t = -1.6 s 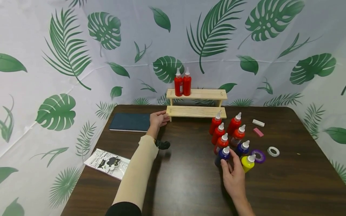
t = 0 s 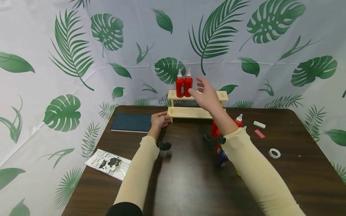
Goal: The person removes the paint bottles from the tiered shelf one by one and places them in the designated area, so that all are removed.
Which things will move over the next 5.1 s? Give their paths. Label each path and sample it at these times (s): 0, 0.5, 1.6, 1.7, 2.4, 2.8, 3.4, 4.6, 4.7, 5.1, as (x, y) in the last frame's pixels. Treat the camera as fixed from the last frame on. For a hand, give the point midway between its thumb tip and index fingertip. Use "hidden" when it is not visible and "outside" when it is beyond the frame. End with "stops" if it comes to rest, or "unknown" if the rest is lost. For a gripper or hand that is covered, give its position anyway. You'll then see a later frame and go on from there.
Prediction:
red paint bottle: (188, 85) (189, 85) (195, 100) (196, 103) (199, 125) (200, 126) stops
right hand: (194, 84) (191, 80) (195, 93) (196, 97) (198, 119) (199, 121) (202, 122) (184, 81) (184, 80) (180, 80)

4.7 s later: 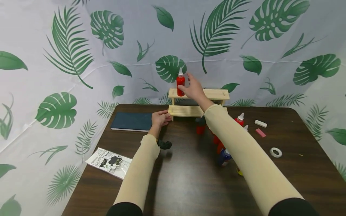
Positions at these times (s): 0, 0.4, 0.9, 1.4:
red paint bottle: (181, 84) (181, 84) (177, 88) (181, 113)
right hand: (185, 79) (181, 79) (178, 82) (184, 107)

